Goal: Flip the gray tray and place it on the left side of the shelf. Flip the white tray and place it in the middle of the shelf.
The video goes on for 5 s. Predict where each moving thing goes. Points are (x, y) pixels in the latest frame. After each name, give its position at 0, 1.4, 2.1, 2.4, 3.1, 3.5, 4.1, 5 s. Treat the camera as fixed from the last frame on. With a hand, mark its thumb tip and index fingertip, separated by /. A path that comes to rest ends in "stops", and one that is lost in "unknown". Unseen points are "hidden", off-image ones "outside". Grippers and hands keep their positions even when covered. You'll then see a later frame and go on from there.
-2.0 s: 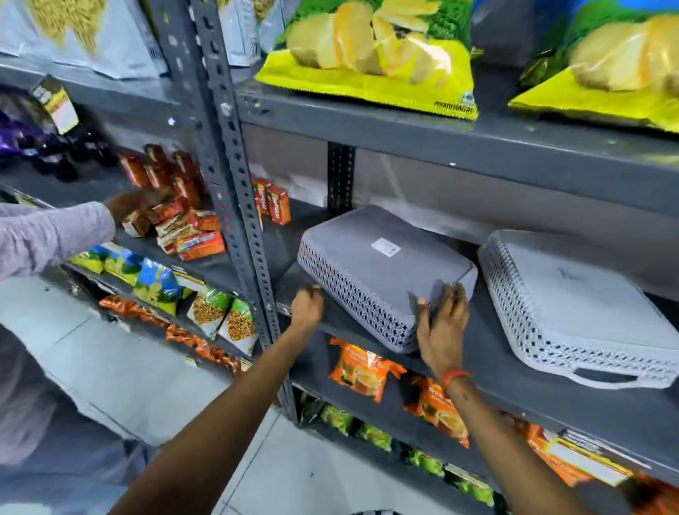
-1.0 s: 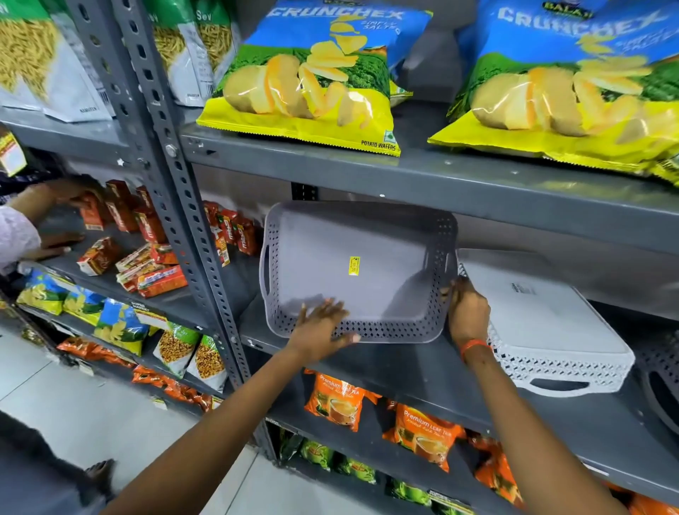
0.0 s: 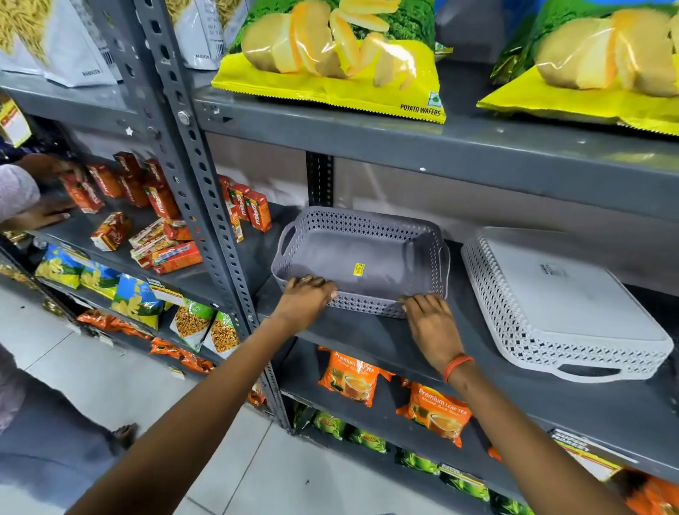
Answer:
gray perforated plastic tray: (361, 262) (343, 268) (334, 267) stops
white perforated plastic tray: (562, 301) (562, 301) (557, 301) (605, 304) (555, 289) (558, 294) (549, 323) (564, 327)
left hand: (328, 292)/(330, 289) (453, 307)/(439, 294) (591, 384)/(588, 378) (632, 374)/(640, 361) (510, 307)/(475, 290) (526, 345)/(525, 352) (481, 350)/(472, 345) (557, 360)/(541, 346)
right hand: (412, 316)/(406, 304) (529, 325)/(517, 306) (668, 372)/(663, 358) (666, 366)/(650, 351) (610, 354)/(606, 334) (620, 358)/(609, 337) (591, 409)/(573, 384) (661, 386)/(634, 359)

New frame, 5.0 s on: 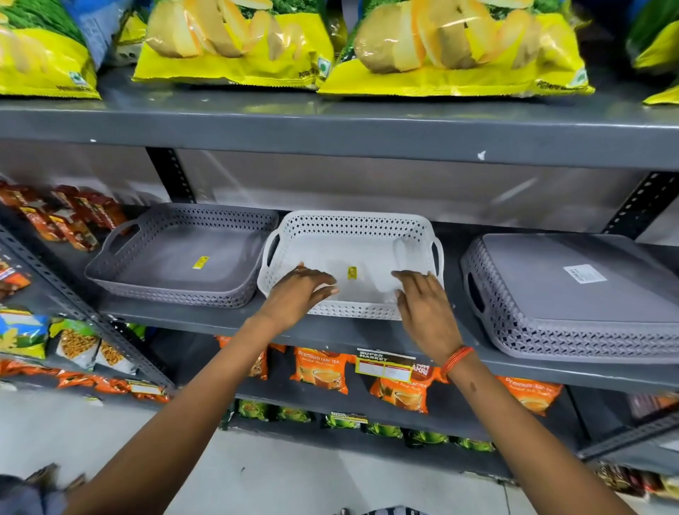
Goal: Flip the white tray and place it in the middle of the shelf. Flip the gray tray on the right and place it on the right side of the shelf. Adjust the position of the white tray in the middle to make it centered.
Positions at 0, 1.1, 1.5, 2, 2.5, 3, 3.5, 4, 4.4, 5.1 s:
gray perforated plastic tray: (578, 294) (561, 280) (536, 246) (519, 254) (540, 270) (544, 275) (539, 279) stops
left hand: (334, 289)/(333, 282) (521, 313)/(509, 301) (524, 248)/(521, 258) (516, 297)/(490, 290) (478, 304)/(474, 299) (471, 310)/(468, 302) (373, 269)/(378, 264) (328, 251)/(327, 234) (269, 248)/(263, 250) (276, 238)/(271, 242)
right hand: (400, 291)/(395, 276) outside (569, 303)/(566, 295) (538, 304)/(539, 294) (540, 326)/(525, 316) (525, 328)/(518, 328) (471, 301)/(478, 304) (453, 284)/(465, 284) (441, 261)/(446, 259) (444, 259)/(444, 254)

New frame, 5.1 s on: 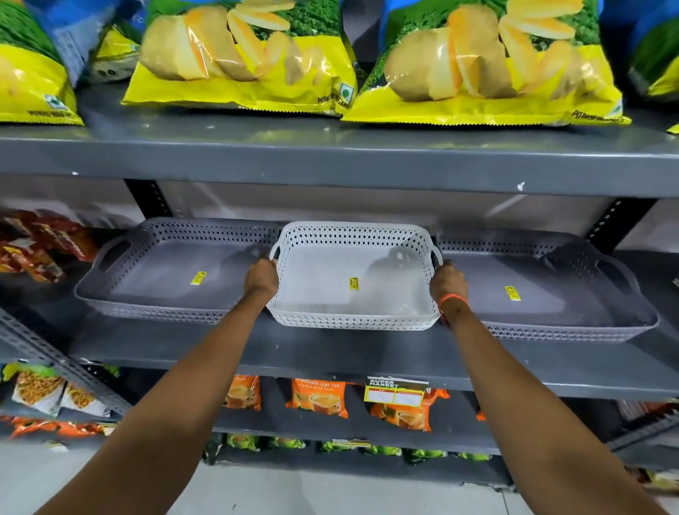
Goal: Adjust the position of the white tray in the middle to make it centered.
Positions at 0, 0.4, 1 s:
white perforated plastic tray: (355, 276) (354, 295) (353, 299)
left hand: (270, 262)/(264, 266) (262, 283)/(257, 282) (263, 283)/(259, 288)
right hand: (446, 276)/(444, 270) (449, 294)/(452, 290) (450, 297)/(454, 291)

